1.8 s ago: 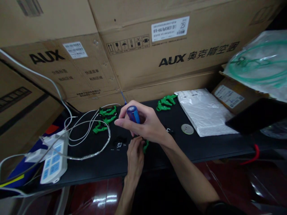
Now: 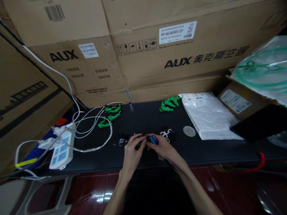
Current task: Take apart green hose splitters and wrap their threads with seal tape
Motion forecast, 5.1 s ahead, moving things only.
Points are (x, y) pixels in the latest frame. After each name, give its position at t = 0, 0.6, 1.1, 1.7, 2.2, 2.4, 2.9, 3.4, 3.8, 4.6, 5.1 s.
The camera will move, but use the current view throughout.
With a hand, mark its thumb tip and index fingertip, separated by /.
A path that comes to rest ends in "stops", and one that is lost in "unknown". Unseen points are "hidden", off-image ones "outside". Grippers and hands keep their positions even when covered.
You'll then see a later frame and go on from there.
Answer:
blue-handled screwdriver: (154, 141) (155, 139) (144, 145) (134, 150) (134, 148) (135, 148) (137, 149) (172, 148) (182, 134) (151, 119) (149, 119)
green Y hose splitter: (143, 145) (142, 146) (135, 143) (135, 143) (135, 143) (135, 143) (135, 143) (135, 143) (143, 144) (150, 144) (150, 144)
small black valve knob: (146, 139) (144, 137) (131, 149) (124, 154) (124, 154) (123, 153) (119, 146) hidden hidden hidden hidden
left hand: (144, 141)/(147, 137) (141, 139)/(143, 137) (129, 149)/(133, 151) (122, 147)/(126, 158) (124, 151)/(126, 150) (122, 150)/(125, 154) (119, 148)/(119, 148) (121, 146)/(118, 147) (140, 143)/(142, 137) (147, 144)/(148, 140) (147, 144)/(148, 140)
right hand: (145, 142)/(145, 138) (142, 138)/(142, 139) (130, 148)/(135, 148) (125, 155)/(127, 153) (124, 150)/(128, 153) (126, 151)/(129, 152) (126, 150)/(126, 143) (153, 140)/(154, 136) (191, 108)/(169, 122) (159, 94)/(148, 112) (154, 99)/(143, 116)

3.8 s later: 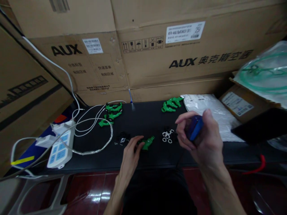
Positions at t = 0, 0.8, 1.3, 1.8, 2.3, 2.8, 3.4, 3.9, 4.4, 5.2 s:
blue-handled screwdriver: (192, 134) (161, 117) (158, 118) (145, 119) (143, 124) (138, 126) (147, 120) (147, 120) (149, 119) (147, 122)
green Y hose splitter: (147, 143) (154, 143) (154, 143) (154, 144) (155, 144) (153, 146) (154, 144) stops
left hand: (143, 143)/(144, 137) (150, 143)/(150, 139) (150, 144)/(151, 140) (149, 144)/(151, 141) (148, 143)/(151, 142) stops
right hand: (203, 108)/(178, 122) (171, 92)/(157, 111) (165, 97)/(152, 114) (136, 102)/(146, 104) (141, 114)/(135, 118) (131, 107)/(131, 126) (149, 100)/(145, 109) (148, 101)/(151, 106) (145, 109)/(146, 108) (150, 103)/(143, 111)

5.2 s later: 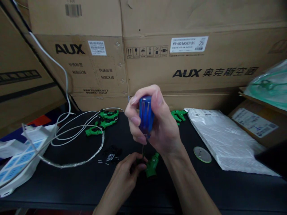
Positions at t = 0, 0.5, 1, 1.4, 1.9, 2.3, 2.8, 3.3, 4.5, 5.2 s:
blue-handled screwdriver: (145, 124) (141, 128) (142, 128) (144, 124) (143, 124) (144, 121) (148, 119) (141, 118) (143, 120) (139, 123)
small black valve knob: (142, 161) (142, 161) (141, 162) (142, 162) (143, 161) (144, 160) (145, 159) hidden (114, 157) (115, 158)
left hand: (144, 163)/(147, 163) (144, 163)/(147, 163) (145, 163)/(147, 162) (146, 164)/(148, 162) (142, 158)/(148, 157) (142, 157)/(147, 152) (142, 154)/(147, 154) (150, 161)/(145, 152) (119, 160)/(117, 156) (120, 160)/(118, 155)
right hand: (153, 90)/(139, 105) (145, 90)/(131, 109) (148, 89)/(122, 109) (146, 91)/(129, 96) (150, 89)/(123, 94) (117, 112)/(119, 102) (118, 114)/(119, 108) (119, 119)/(120, 109) (155, 95)/(142, 112) (144, 101)/(137, 112)

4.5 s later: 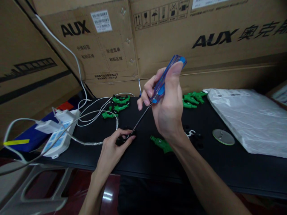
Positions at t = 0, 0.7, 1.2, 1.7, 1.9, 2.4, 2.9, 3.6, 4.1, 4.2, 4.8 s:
blue-handled screwdriver: (159, 91) (156, 94) (154, 95) (149, 97) (147, 99) (162, 93) (147, 113) (132, 123) (132, 125) (132, 125) (166, 98)
small black valve knob: (129, 136) (129, 136) (129, 136) (129, 136) (129, 134) (128, 131) (123, 129) (120, 129) hidden hidden hidden
left hand: (133, 137)/(131, 135) (134, 138)/(132, 134) (134, 137)/(132, 134) (133, 137)/(132, 133) (133, 136)/(134, 130) (129, 133)/(129, 128) (124, 130)/(120, 129) (121, 130)/(118, 132) (122, 130)/(122, 126) (126, 131)/(121, 123) (129, 133)/(129, 125)
right hand: (176, 55)/(158, 82) (162, 62)/(152, 83) (163, 62)/(149, 84) (145, 72)/(142, 89) (145, 71)/(140, 90) (175, 60)/(159, 84) (129, 106)/(136, 106) (122, 129)/(126, 131) (125, 132)/(125, 132) (125, 131)/(128, 132) (140, 84)/(147, 101)

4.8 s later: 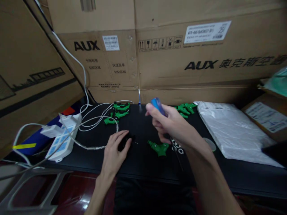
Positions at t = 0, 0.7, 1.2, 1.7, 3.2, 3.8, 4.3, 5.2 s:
blue-handled screwdriver: (164, 118) outside (250, 160) (236, 153) stops
green Y hose splitter: (160, 148) (160, 148) (161, 148) (157, 145) (162, 140) (156, 135) (156, 138) (155, 144)
black threaded collar with white washer: hidden hidden hidden hidden (161, 146) (154, 142) (153, 145) (157, 143)
left hand: (130, 140)/(130, 132) (139, 138)/(137, 127) (165, 157)/(162, 136) (162, 152)/(160, 138) (157, 144)/(161, 140) (150, 140)/(153, 136) (152, 142)/(155, 140) (146, 149)/(145, 147)
right hand: (146, 106)/(149, 116) outside/(282, 153) (263, 177)/(237, 156) (257, 172)/(243, 153) (166, 151)/(164, 139) (156, 148)/(156, 135) (155, 152)/(154, 134) (154, 148)/(154, 140)

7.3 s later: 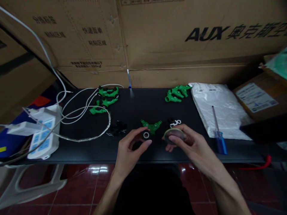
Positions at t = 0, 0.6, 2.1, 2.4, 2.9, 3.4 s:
round metal disc tool: (174, 136) (167, 142) (167, 143) (166, 142) (168, 142) (174, 140)
black threaded collar with white washer: (146, 136) (146, 138) (149, 145) (150, 146) (150, 149) (154, 148)
left hand: (150, 141)/(148, 128) (149, 144)/(149, 131) (151, 151)/(151, 139) (152, 153)/(152, 139) (152, 158)/(151, 141) (155, 156)/(155, 141)
right hand: (170, 135)/(170, 135) (158, 143)/(158, 147) (158, 144)/(158, 149) (157, 145)/(157, 148) (157, 151)/(156, 150) (169, 140)/(163, 139)

